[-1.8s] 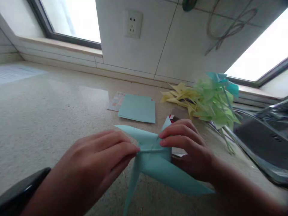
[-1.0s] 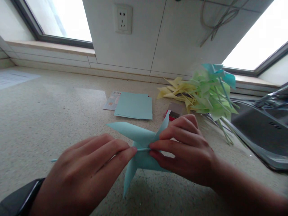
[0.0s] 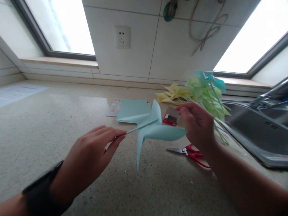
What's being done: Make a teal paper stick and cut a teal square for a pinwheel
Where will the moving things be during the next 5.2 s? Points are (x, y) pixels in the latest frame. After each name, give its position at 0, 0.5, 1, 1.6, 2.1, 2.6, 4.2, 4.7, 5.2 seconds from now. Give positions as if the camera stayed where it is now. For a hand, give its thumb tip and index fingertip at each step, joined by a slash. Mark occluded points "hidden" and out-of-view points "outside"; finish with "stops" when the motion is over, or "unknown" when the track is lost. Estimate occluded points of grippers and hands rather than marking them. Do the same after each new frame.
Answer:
teal paper pinwheel on a stick: (149, 125) (124, 97) (116, 100) (118, 95) (121, 96) (123, 95) hidden (213, 80) hidden
left hand: (124, 140)/(127, 135) (122, 126)/(126, 128) (120, 130)/(124, 132) (104, 114)/(112, 118) (96, 109)/(107, 115) (94, 109)/(113, 119) (126, 145)/(129, 149) stops
right hand: (184, 108)/(177, 112) (167, 115)/(162, 120) (118, 156)/(123, 163) (123, 144)/(127, 150) (124, 143)/(128, 149) (126, 141)/(130, 146) unknown

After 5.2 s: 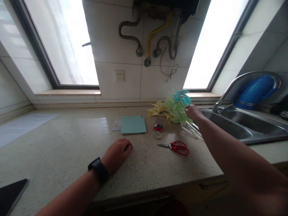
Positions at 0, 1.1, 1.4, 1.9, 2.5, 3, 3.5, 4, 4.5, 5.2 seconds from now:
teal paper square: hidden hidden hidden hidden (131, 128) (132, 132) (132, 132) (133, 134) (132, 136) (132, 137)
red-handled scissors: (175, 147) (174, 146) (172, 145) (172, 145) (170, 144) (171, 143) (171, 144) (171, 144) (172, 144) (178, 142)
left hand: (131, 146)/(132, 150) (129, 145)/(131, 145) (129, 142)/(128, 132) (130, 141)/(128, 134) (129, 142)/(128, 136) (132, 147)/(131, 140) (134, 150)/(134, 142) (136, 157)/(138, 150) (115, 153)/(115, 152) (125, 164)/(130, 152)

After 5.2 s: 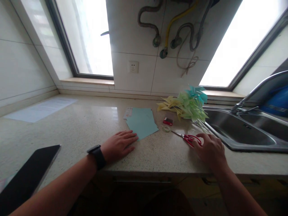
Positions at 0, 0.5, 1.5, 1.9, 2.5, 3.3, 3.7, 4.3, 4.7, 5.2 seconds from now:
teal paper square: (142, 126) (143, 132) (145, 125) (142, 117) stops
left hand: (135, 148)/(140, 139) (132, 149)/(139, 147) (131, 150)/(135, 151) (131, 150)/(134, 151) (132, 148)/(135, 149) stops
right hand: (193, 140)/(196, 138) (155, 126)/(157, 124) (152, 112)/(153, 111) (147, 118)/(151, 115) (146, 119)/(147, 120) (144, 124)/(142, 120) (146, 121)/(144, 121) unknown

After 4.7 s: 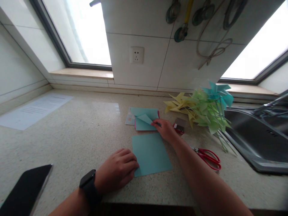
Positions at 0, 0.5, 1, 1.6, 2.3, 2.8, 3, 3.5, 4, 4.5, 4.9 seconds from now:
stack of teal paper sheets: (146, 118) (147, 119) (147, 117) (142, 121) (135, 138) (137, 138) (138, 139) (139, 138) (137, 138) (139, 137) (142, 133)
left hand: (134, 170)/(139, 171) (134, 170)/(139, 170) (134, 171)/(139, 171) (132, 158)/(138, 157) (125, 141)/(126, 134) (123, 139)/(122, 129) (125, 141)/(125, 131) (127, 143)/(123, 131) (126, 144)/(122, 131) (125, 142)/(109, 124) (125, 140)/(126, 135)
right hand: (151, 125)/(151, 121) (153, 126)/(146, 121) (150, 128)/(148, 128) (148, 130)/(144, 120) (147, 129)/(148, 120) (149, 131)/(146, 125) (152, 129)/(148, 123) (151, 126)/(151, 124) (151, 128)/(150, 124) (152, 126)/(151, 122) (153, 123)/(153, 120)

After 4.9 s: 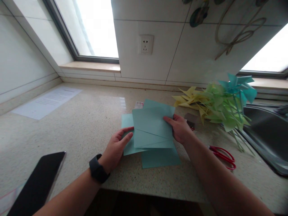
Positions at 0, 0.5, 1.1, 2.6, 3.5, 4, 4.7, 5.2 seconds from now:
stack of teal paper sheets: (151, 127) (147, 127) (148, 124) (148, 124) (151, 123) (148, 127) (146, 130) (150, 124)
left hand: (133, 133)/(133, 128) (137, 138)/(132, 141) (135, 135)/(133, 134) (134, 135)/(133, 132) (128, 133)/(133, 131) (132, 132)/(133, 134) (135, 140)/(133, 129) (135, 141)/(132, 129)
right hand: (162, 117)/(162, 114) (161, 120)/(161, 117) (162, 118)/(162, 115) (165, 116)/(164, 112) (167, 116)/(168, 112) (161, 120)/(161, 116) (158, 125)/(157, 118) (161, 120)/(161, 113)

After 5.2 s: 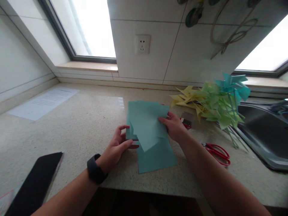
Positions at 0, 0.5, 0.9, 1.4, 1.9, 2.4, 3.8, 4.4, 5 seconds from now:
teal paper square: (157, 156) (155, 150) (156, 151) (162, 163) (156, 164) (154, 161) (152, 160) stops
stack of teal paper sheets: (148, 123) (153, 114) stops
left hand: (132, 140)/(129, 128) (139, 151)/(146, 152) (138, 155)/(149, 153) (144, 167)/(151, 165) (147, 194)/(155, 175) (140, 189)/(153, 174) (143, 191)/(155, 177) (143, 191)/(155, 177) (139, 191)/(156, 176)
right hand: (158, 118)/(158, 112) (164, 109)/(165, 106) (166, 119)/(164, 110) (167, 198)/(161, 188) (176, 196)/(173, 185) (174, 213)/(168, 209) (167, 214)/(158, 194) (166, 215)/(157, 194) (164, 213)/(157, 192)

